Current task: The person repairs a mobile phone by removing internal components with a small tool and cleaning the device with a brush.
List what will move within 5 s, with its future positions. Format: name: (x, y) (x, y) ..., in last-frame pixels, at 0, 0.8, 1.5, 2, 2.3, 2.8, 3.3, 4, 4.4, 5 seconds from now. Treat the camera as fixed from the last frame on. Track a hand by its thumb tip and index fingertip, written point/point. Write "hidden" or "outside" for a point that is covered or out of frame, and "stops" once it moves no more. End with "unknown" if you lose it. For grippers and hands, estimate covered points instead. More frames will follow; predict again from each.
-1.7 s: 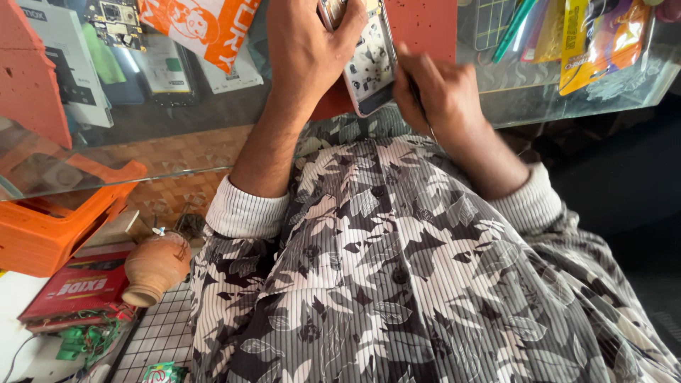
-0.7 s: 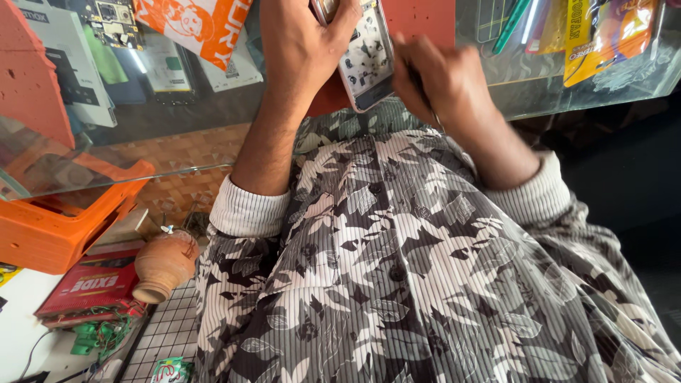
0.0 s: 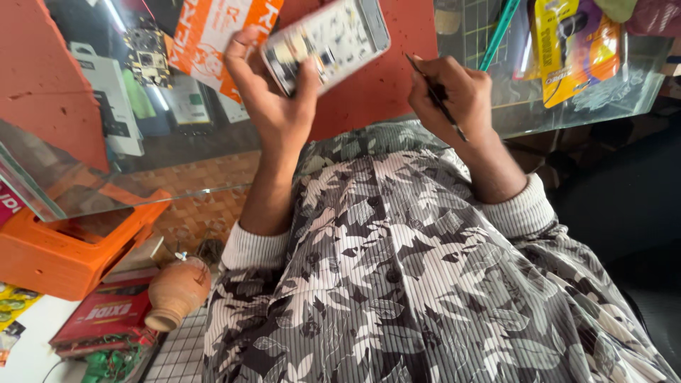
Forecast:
opened smartphone: (326, 45) (351, 78) (351, 76) (354, 77) (351, 80) (358, 77) (383, 95) stops
thin black pry tool: (436, 98) (400, 67) (398, 72) (408, 78) (385, 66) (425, 87) (425, 89) (422, 87) (428, 102) (434, 161)
left hand: (309, 61)/(260, 31) (340, 84)/(338, 60) (339, 83)/(338, 60) (342, 84)/(340, 62) (343, 87)/(340, 66) (360, 74)/(339, 72) (388, 45)/(382, 33) (392, 43)/(385, 35) (392, 37)/(379, 43) (389, 37)/(378, 42)
right hand: (417, 72)/(423, 68) (377, 40)/(379, 29) (378, 48)/(386, 43) (390, 53)/(400, 54) (369, 39)/(377, 35) (407, 64)/(417, 63) (406, 62)/(414, 54) (403, 62)/(409, 55) (409, 79)/(415, 73) (417, 141)/(422, 135)

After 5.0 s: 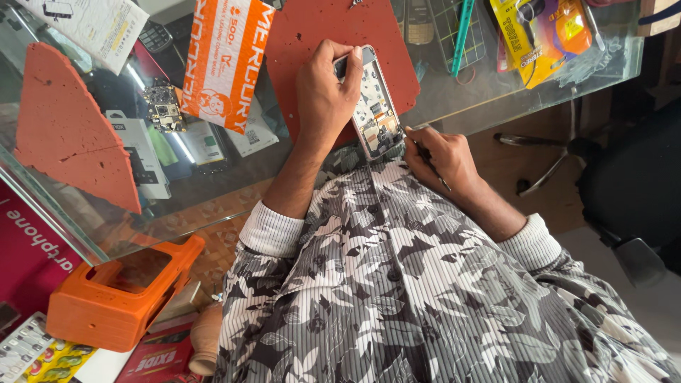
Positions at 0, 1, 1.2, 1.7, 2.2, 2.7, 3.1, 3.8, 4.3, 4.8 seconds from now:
opened smartphone: (368, 103) (367, 99) (366, 101) (364, 99) (365, 100) (356, 87) (311, 60) (317, 58) stops
thin black pry tool: (427, 159) (425, 164) (424, 164) (420, 160) (422, 162) (435, 147) (407, 119) (407, 114) (395, 121) (395, 112)
left hand: (360, 50)/(352, 56) (358, 47)/(349, 52) (355, 47)/(346, 52) (353, 49)/(345, 55) (356, 47)/(348, 54) (338, 38)/(334, 38) (332, 67)/(259, 14) (337, 67)/(259, 19) stops
right hand: (407, 142)/(410, 136) (404, 148)/(408, 143) (403, 148)/(409, 143) (404, 150)/(406, 142) (404, 149)/(407, 138) (414, 129)/(408, 119) (391, 109)/(387, 89) (389, 100)/(388, 94) (380, 105)/(379, 100) (379, 99)/(381, 95)

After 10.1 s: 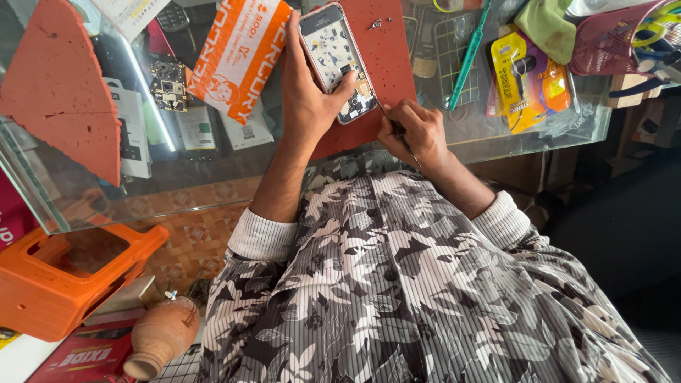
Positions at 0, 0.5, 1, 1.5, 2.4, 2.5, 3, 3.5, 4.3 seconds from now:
thin black pry tool: (399, 132) (399, 127) (397, 129) (397, 128) (399, 129) (399, 127) (399, 129) (398, 123) (423, 127)
right hand: (386, 115)/(393, 119) (385, 111)/(390, 112) (384, 112)/(390, 115) (383, 111)/(390, 114) (384, 112)/(391, 114) (385, 111)/(392, 113) (384, 114)/(390, 112) (384, 111)/(391, 109) (400, 104)/(398, 101)

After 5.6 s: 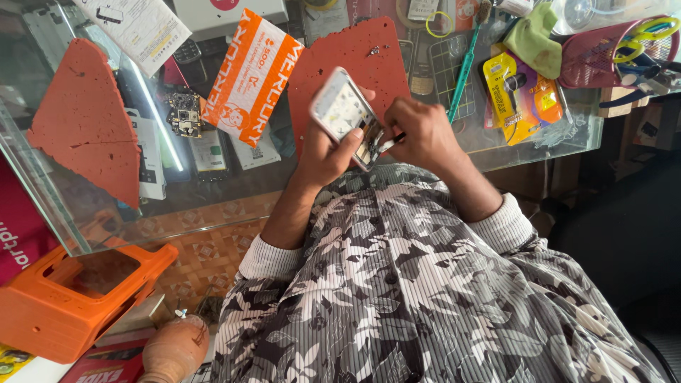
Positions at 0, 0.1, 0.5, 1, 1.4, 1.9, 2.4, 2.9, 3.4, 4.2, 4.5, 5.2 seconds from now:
opened smartphone: (347, 118) (341, 116) (326, 107) (336, 102) (334, 106) (332, 106) (332, 106) (332, 106) (333, 107) (377, 110) (365, 99) (368, 104)
thin black pry tool: (394, 140) (416, 127) hidden hidden hidden hidden (482, 77) stops
green toothbrush: (468, 61) (468, 61) (468, 61) (468, 61) (468, 61) (454, 48) (391, 115) (391, 119) (468, 60) stops
left hand: (357, 130)/(348, 87) (350, 128)/(339, 88) (338, 127)/(294, 65) (354, 132)/(311, 76) (354, 131)/(316, 90) (350, 129)/(315, 89) (352, 129)/(315, 89) (353, 127)/(315, 88) (354, 133)/(314, 98) (333, 102)/(382, 92) (331, 98)/(366, 96) (341, 100)/(373, 106)
right hand: (392, 134)/(398, 125) (409, 115)/(416, 113) (441, 92)/(470, 46) (559, 44)/(614, 16) (471, 67)/(486, 67) (455, 83)/(460, 56) (401, 137)/(379, 101) (400, 137)/(380, 103) (450, 89)/(459, 50) (383, 81)/(386, 41) (371, 98)/(373, 89) (374, 95)/(378, 87)

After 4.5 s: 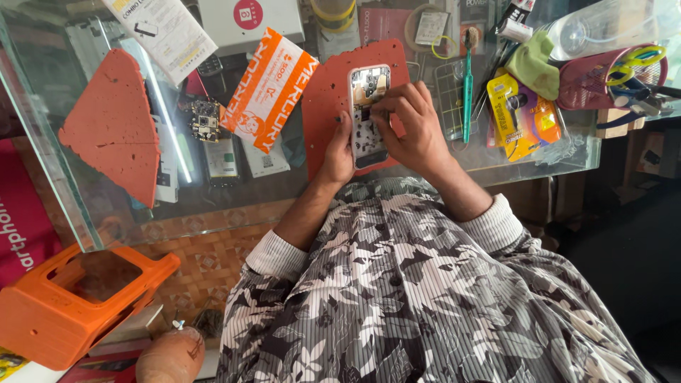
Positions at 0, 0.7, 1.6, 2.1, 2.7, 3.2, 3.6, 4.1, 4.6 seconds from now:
opened smartphone: (371, 116) (374, 121) (357, 126) (363, 131) (342, 130) (349, 140) (365, 167) (395, 184) (411, 206)
thin black pry tool: (483, 94) (483, 94) (483, 94) (483, 94) (489, 94) (493, 94) (497, 94) (515, 168) (535, 187)
left hand: (340, 115)/(372, 114) (349, 117)/(379, 124) (385, 133)/(347, 85) (390, 130)/(339, 107) (368, 118)/(323, 107) (379, 119)/(334, 104) (401, 150)/(352, 119) (431, 195)/(385, 153) (444, 229)/(402, 169)
right hand: (378, 115)/(380, 107) (380, 113)/(385, 106) (391, 129)/(387, 112) (400, 120)/(398, 114) (470, 86)/(476, 83) (504, 61)/(512, 60) (492, 91)/(505, 74) (501, 186)/(511, 152) (514, 209)/(514, 175)

